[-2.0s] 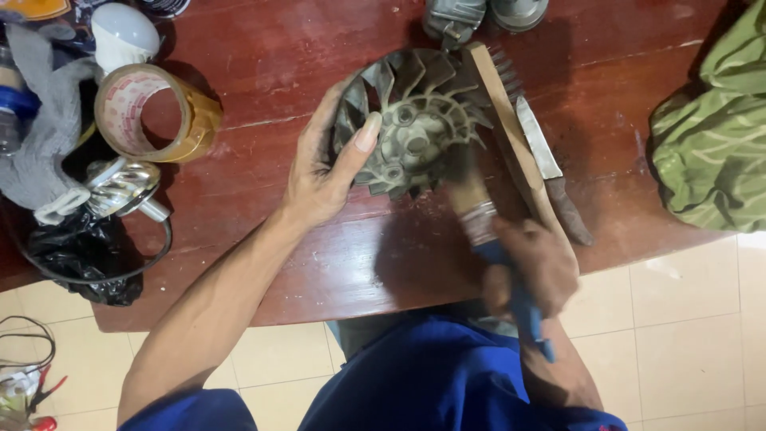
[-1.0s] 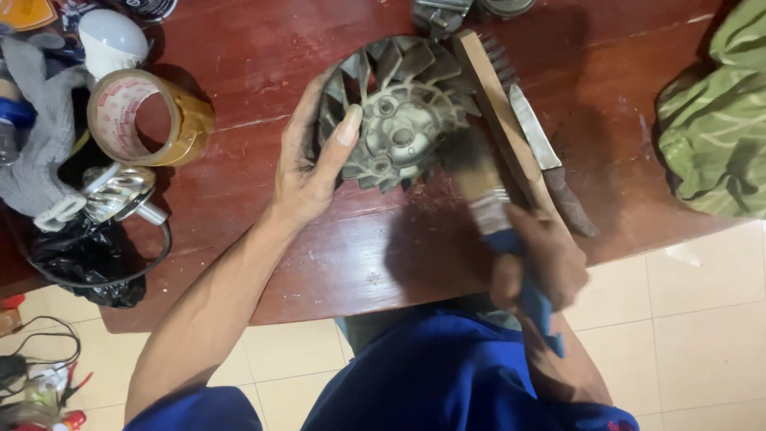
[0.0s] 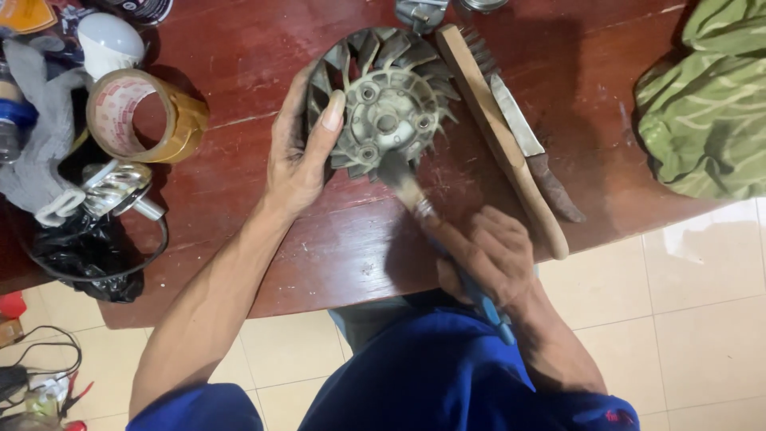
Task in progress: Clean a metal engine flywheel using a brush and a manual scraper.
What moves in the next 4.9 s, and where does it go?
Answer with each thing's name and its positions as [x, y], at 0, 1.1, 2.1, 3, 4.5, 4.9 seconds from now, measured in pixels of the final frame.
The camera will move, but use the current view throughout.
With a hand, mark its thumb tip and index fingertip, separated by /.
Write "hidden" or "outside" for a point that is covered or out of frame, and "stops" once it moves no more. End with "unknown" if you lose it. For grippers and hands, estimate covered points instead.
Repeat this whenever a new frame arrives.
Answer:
finned metal flywheel: [381, 103] [380, 96] [366, 90] [365, 89] [364, 94] [368, 97]
blue-handled paintbrush: [436, 227] [442, 206] [500, 148] stops
wooden-handled knife: [533, 150] [533, 150] [533, 150] [561, 174] hidden [480, 177]
wooden wire brush: [503, 136] [503, 136] [503, 136] [504, 136] [519, 120] [519, 120]
left hand: [337, 106]/[338, 59] [343, 102]/[340, 54] [317, 95]/[316, 45] [319, 93]/[314, 44] [339, 107]/[320, 55] [331, 109]/[320, 55]
right hand: [440, 257]/[433, 219] [442, 231]/[437, 204] [502, 200]/[481, 182] [571, 235]/[544, 211] [537, 205]/[525, 189] [494, 207]/[505, 174]

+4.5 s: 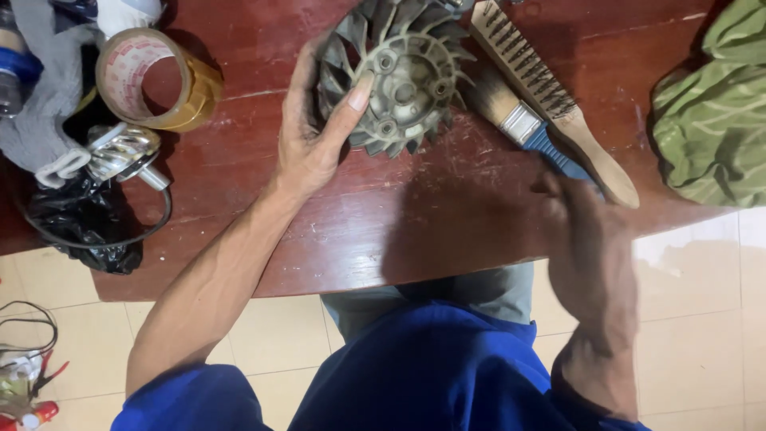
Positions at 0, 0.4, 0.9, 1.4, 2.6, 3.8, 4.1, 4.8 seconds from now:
finned metal flywheel: [393, 77] [396, 81] [398, 81] [404, 86] [393, 99] [396, 102] stops
wooden-handled knife: hidden [504, 166] [493, 175] [502, 183] [488, 200] [461, 220] [457, 209] [467, 184]
left hand: [367, 88]/[351, 35] [360, 89]/[351, 35] [362, 91]/[347, 43] [400, 123]/[374, 69] [396, 128]/[345, 53] [390, 127]/[331, 53] [392, 130]/[340, 53] [393, 138]/[341, 58]
right hand: [554, 199]/[541, 184] [513, 198]/[525, 166] [529, 301]/[508, 195] [543, 227]/[523, 181] [487, 207]/[483, 178] [445, 220]/[450, 194] [444, 228]/[444, 199] [455, 215]/[456, 193]

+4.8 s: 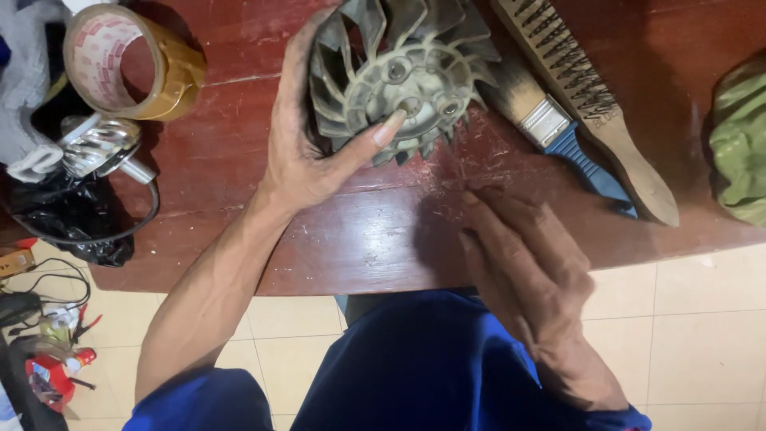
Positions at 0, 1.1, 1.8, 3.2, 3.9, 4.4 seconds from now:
wooden-handled knife: [472, 215] [481, 236] [469, 238] stops
left hand: [394, 122]/[328, 18] [409, 133]/[340, 27] [408, 141]/[343, 31] [407, 138]/[335, 28] [409, 135]/[340, 22] [408, 129]/[337, 22]
right hand: [460, 229]/[463, 204] [479, 228]/[480, 192] [464, 235]/[462, 196] [461, 239]/[463, 203] [471, 229]/[471, 191] [463, 232]/[465, 194]

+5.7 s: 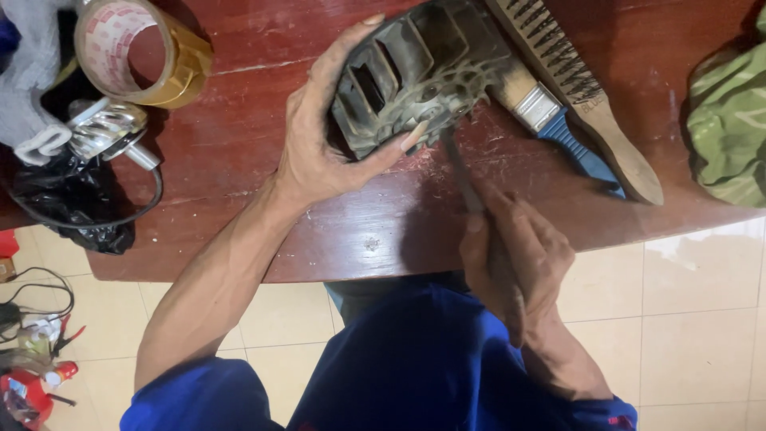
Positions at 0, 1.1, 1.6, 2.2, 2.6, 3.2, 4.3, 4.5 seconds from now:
finned metal flywheel: [416, 79] [406, 70] [403, 68] [409, 67] stops
wooden-handled knife: [481, 215] [481, 206] [473, 204] [487, 206] [486, 203] [482, 200] [469, 204] [475, 219]
left hand: [415, 135]/[355, 31] [403, 97]/[340, 3] [403, 93]/[343, 2] [394, 85]/[348, 1] [391, 87]/[348, 1] [394, 89]/outside stops
right hand: [480, 212]/[477, 181] [476, 199]/[474, 168] [462, 201]/[459, 161] [470, 202]/[458, 166] [469, 199]/[461, 160] [473, 197]/[461, 158] [453, 219]/[447, 176] [455, 218]/[443, 178]

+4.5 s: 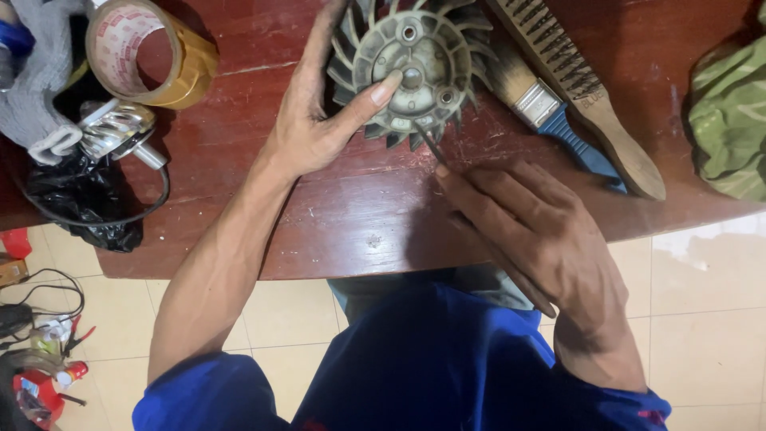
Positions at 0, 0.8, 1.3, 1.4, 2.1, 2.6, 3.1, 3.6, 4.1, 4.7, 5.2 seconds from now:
wooden-handled knife: [472, 211] [473, 204] [470, 202] [468, 200] [479, 200] [490, 205] [489, 205] [475, 207] [477, 206] [482, 207] [473, 214]
left hand: [390, 85]/outside [390, 91]/[344, 0] [388, 92]/[346, 4] [389, 90]/outside [394, 94]/outside [395, 97]/[352, 1] [394, 97]/[352, 0] [400, 97]/outside [402, 99]/[356, 0] [404, 97]/outside [403, 92]/outside
right hand: [453, 210]/[439, 171] [461, 215]/[452, 165] [462, 216]/[449, 172] [457, 216]/[445, 172] [476, 194]/[466, 173] [482, 185]/[463, 164] [484, 184]/[465, 164] [469, 196]/[460, 171] [473, 199]/[463, 174] [476, 197]/[468, 169] [458, 200]/[451, 168]

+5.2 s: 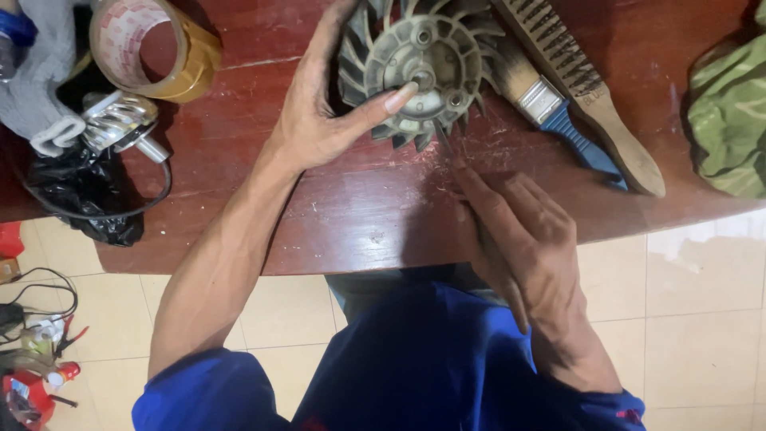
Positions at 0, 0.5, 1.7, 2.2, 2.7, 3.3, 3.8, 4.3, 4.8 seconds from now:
wooden-handled knife: [476, 213] [473, 207] [465, 222] [466, 221] [472, 224] [458, 226] [454, 229] [449, 232] [480, 214]
left hand: [407, 92]/outside [407, 85]/outside [409, 85]/outside [412, 87]/outside [413, 98]/outside [411, 107]/[352, 0] stops
right hand: [462, 199]/[455, 168] [461, 192]/[453, 160] [450, 210]/[443, 166] [443, 214]/[441, 174] [454, 214]/[449, 177] [447, 223]/[435, 182] [441, 225]/[435, 188] [434, 223]/[430, 190] [477, 196]/[467, 172]

